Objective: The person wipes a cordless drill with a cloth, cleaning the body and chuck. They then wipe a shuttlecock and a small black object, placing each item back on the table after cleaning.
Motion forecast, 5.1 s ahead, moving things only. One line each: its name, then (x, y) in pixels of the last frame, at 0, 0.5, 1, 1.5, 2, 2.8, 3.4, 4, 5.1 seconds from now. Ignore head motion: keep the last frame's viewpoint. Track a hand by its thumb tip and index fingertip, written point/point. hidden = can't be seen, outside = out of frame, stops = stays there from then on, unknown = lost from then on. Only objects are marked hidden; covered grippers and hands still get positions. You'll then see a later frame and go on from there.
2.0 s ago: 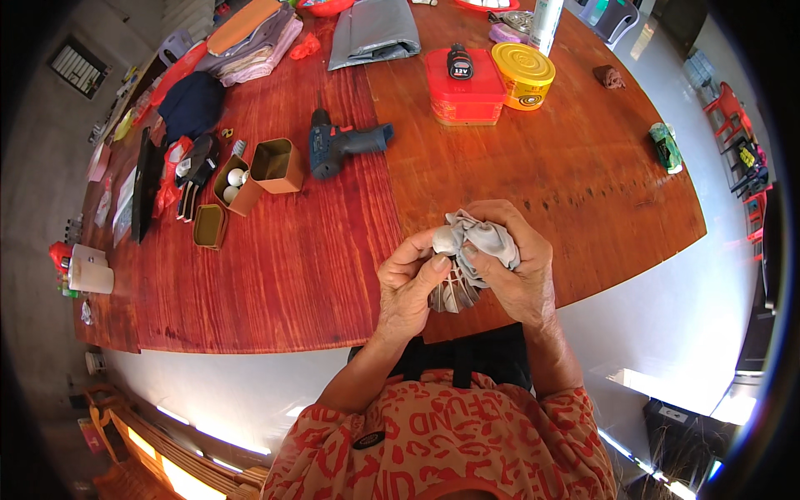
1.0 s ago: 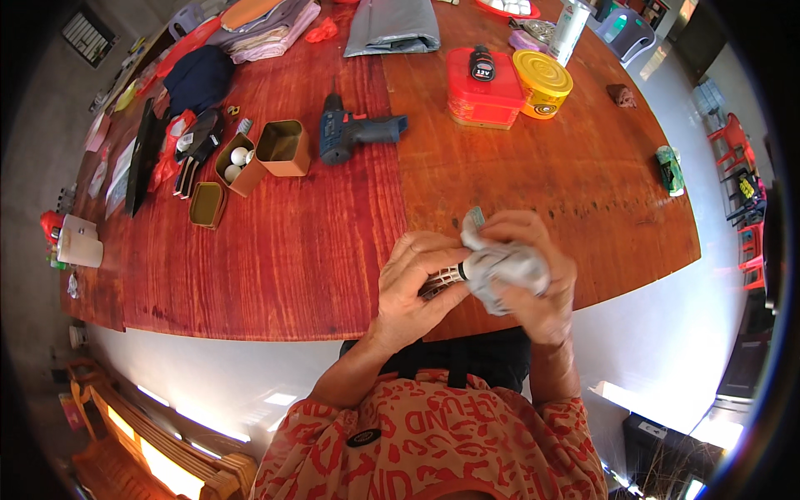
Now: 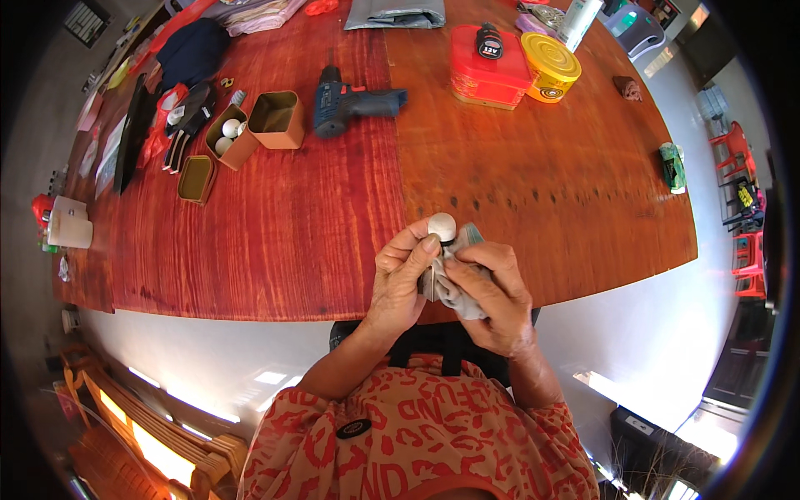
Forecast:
feather shuttlecock with white cork: (441, 246) (447, 268) (456, 278) (459, 278) (463, 275) (465, 282) (468, 289) (462, 276) (458, 266)
light grey cloth: (455, 278) (483, 257) (484, 250) (501, 267) (514, 273) (506, 267) (508, 257) (517, 266) (507, 264)
left hand: (428, 241)/(446, 220) (430, 242)/(449, 221) (451, 253)/(462, 230) (449, 253)/(463, 231) (465, 273)/(468, 238) (464, 270)/(467, 238) (461, 277)/(469, 246) (449, 260)/(461, 235) (447, 244)/(462, 226)
right hand: (455, 290)/(456, 261) (471, 271)/(473, 226) (474, 264)/(479, 224) (517, 275)/(499, 231) (493, 279)/(507, 244) (490, 274)/(497, 241) (497, 257)/(501, 228) (502, 269)/(502, 244) (492, 269)/(505, 236)

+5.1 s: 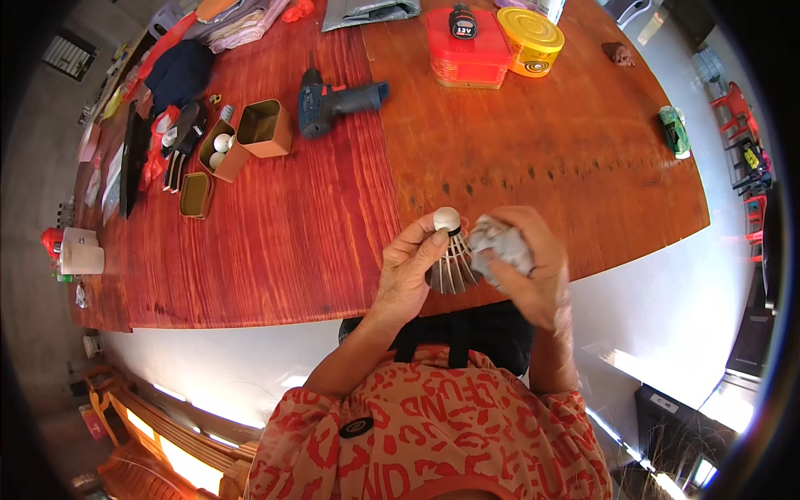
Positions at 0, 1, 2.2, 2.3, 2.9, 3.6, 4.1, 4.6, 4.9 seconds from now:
feather shuttlecock with white cork: (450, 255) (394, 192) (370, 78) (371, 79) (370, 71) stops
light grey cloth: (500, 249) (476, 225) (467, 214) (467, 214) (461, 213) (502, 105) (522, 152) (532, 159) (533, 175)
red lidded box: (468, 49) (468, 49) (468, 49) (468, 49) (468, 49) (471, 48) (485, 87) stops
black drill battery: (462, 22) (462, 22) (462, 22) (462, 22) (462, 22) (467, 25) (481, 67) stops
left hand: (437, 233)/(452, 213) (389, 181)/(376, 167) (375, 80)/(358, 66) (375, 81)/(358, 66) (399, 77)/(373, 49) (447, 47)/(435, 48) (465, 102)/(447, 92) (486, 88)/(447, 57) (498, 82)/(465, 57)
right hand: (486, 255)/(495, 219) (473, 234)/(478, 205) (466, 219)/(466, 195) (466, 219)/(466, 194) (462, 225)/(464, 194) (503, 105)/(511, 79) (521, 155)/(525, 123) (527, 156)/(539, 138) (530, 171)/(540, 160)

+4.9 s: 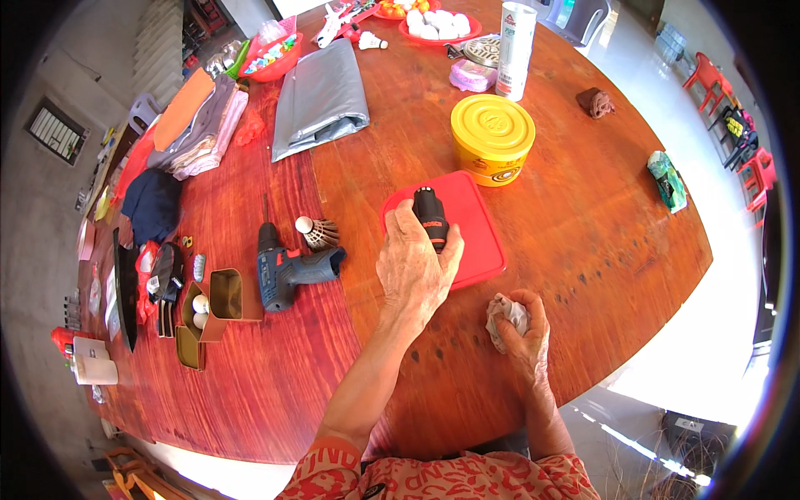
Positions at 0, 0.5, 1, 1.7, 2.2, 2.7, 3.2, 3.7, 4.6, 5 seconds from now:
light grey cloth: (505, 319) (506, 355) (438, 428) (460, 438) (475, 430) (481, 438) (464, 456) (445, 433) (440, 432) (450, 413)
black drill battery: (430, 217) (415, 324) (420, 383) (428, 419) (428, 426) (429, 450) (415, 448) (416, 419) (411, 442) (423, 443)
left hand: (453, 230)/(412, 205) (397, 330)/(413, 307) (397, 396)/(407, 374) (438, 434)/(430, 402) (437, 440)/(426, 416) (444, 459)/(430, 439) (443, 450)/(436, 435) (405, 419)/(417, 391) (387, 443)/(417, 397) (406, 433)/(422, 396)
right hand: (501, 316)/(512, 298) (502, 355)/(512, 334) (427, 422)/(428, 414) (450, 432)/(453, 428) (461, 431)/(459, 411) (476, 431)/(472, 410) (450, 454)/(451, 436) (429, 432)/(449, 417) (422, 436)/(420, 421) (435, 406)/(444, 387)

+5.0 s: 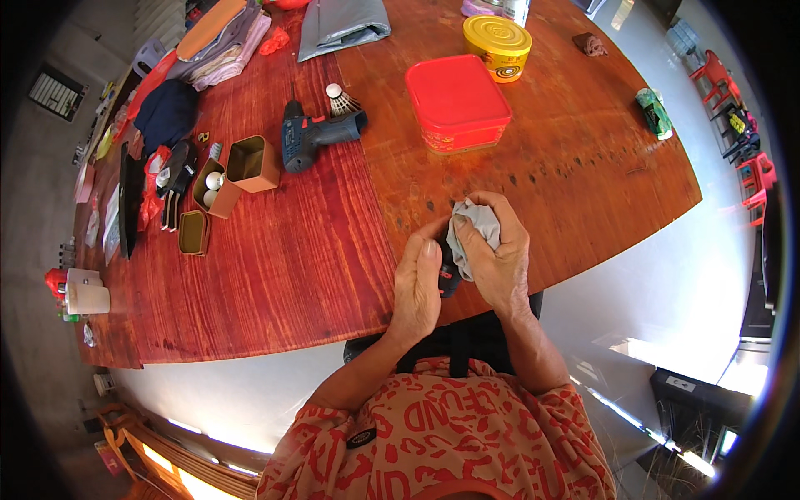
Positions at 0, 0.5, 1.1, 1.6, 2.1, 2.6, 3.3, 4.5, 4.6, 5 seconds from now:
light grey cloth: (474, 234) (455, 274) (475, 263) (485, 250) (481, 236) (469, 255) (456, 252) (443, 262) (450, 261) (449, 247)
black drill battery: (448, 269) (435, 241) (437, 252) (441, 259) (445, 261) (443, 254) (428, 250) (418, 239) (422, 245) (423, 254)
left hand: (433, 244)/(444, 224) (412, 231)/(434, 227) (438, 250)/(437, 233) (423, 239)/(439, 236) (414, 236)/(445, 225) (431, 236)/(444, 244) (413, 238)/(422, 240) (399, 227)/(415, 232) (402, 230)/(421, 230) (393, 234)/(424, 222)
right hand: (460, 224)/(468, 204) (445, 289)/(449, 249) (455, 266)/(465, 220) (472, 244)/(477, 208) (464, 232)/(468, 204) (445, 264)/(458, 221) (443, 263)/(443, 220) (428, 280)/(441, 212) (434, 276)/(446, 207) (435, 268)/(448, 206)

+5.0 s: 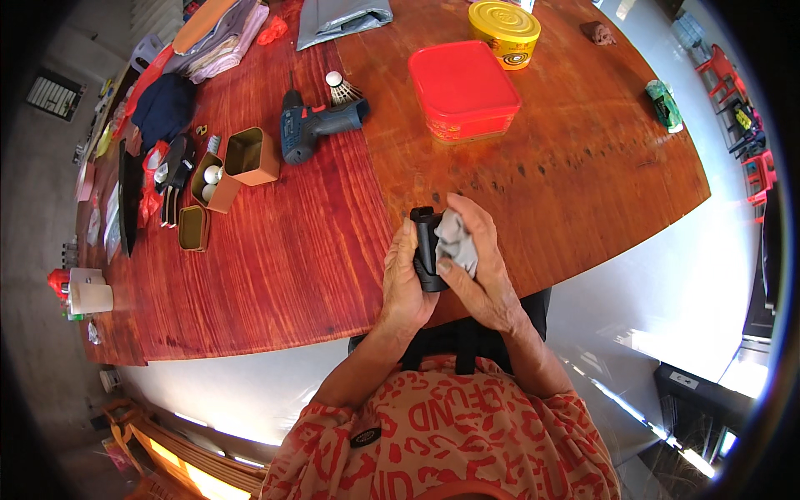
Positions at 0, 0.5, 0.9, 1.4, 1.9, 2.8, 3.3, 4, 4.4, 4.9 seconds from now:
light grey cloth: (455, 242) (480, 228) (467, 240) (451, 270) (448, 276) (461, 220) (449, 263) (469, 251) (481, 252) (473, 259)
black drill battery: (428, 249) (446, 254) (445, 260) (423, 237) (424, 233) (440, 254) (427, 242) (434, 255) (435, 245) (425, 239)
left hand: (396, 228)/(429, 215) (409, 225)/(447, 221) (423, 230)/(451, 226) (385, 226)/(428, 235) (392, 226)/(424, 231) (412, 227)/(444, 229) (416, 226)/(425, 223) (413, 234)/(432, 218) (463, 249)/(442, 227) (426, 222)/(417, 216)
right hand: (440, 264)/(454, 199) (475, 223)/(472, 196) (463, 244)/(459, 214) (440, 290)/(443, 258) (443, 290)/(439, 266) (458, 226)/(454, 201) (448, 279)/(441, 242) (454, 257)/(443, 239) (457, 266)/(455, 239) (447, 269)/(453, 233)

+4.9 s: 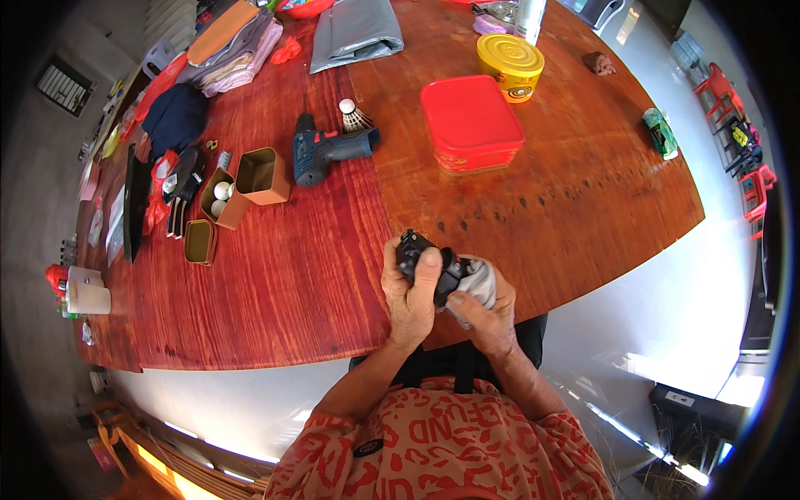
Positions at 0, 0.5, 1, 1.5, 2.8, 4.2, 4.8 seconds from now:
light grey cloth: (476, 286) (515, 271) (490, 280) (488, 277) (502, 260) (527, 268) (486, 256)
black drill battery: (432, 266) (461, 280) (450, 287) (453, 297) (466, 286) (471, 272) (442, 259)
left hand: (435, 251)/(426, 244) (471, 299)/(464, 260) (470, 296)/(458, 253) (472, 309)/(467, 274) (484, 309)/(474, 267) (466, 291)/(460, 256) (416, 249)/(442, 232)
right hand: (452, 295)/(457, 261) (506, 265)/(490, 248) (470, 288)/(475, 256) (470, 284)/(473, 249) (488, 253)/(492, 231) (510, 272)/(506, 232) (472, 274)/(483, 235)

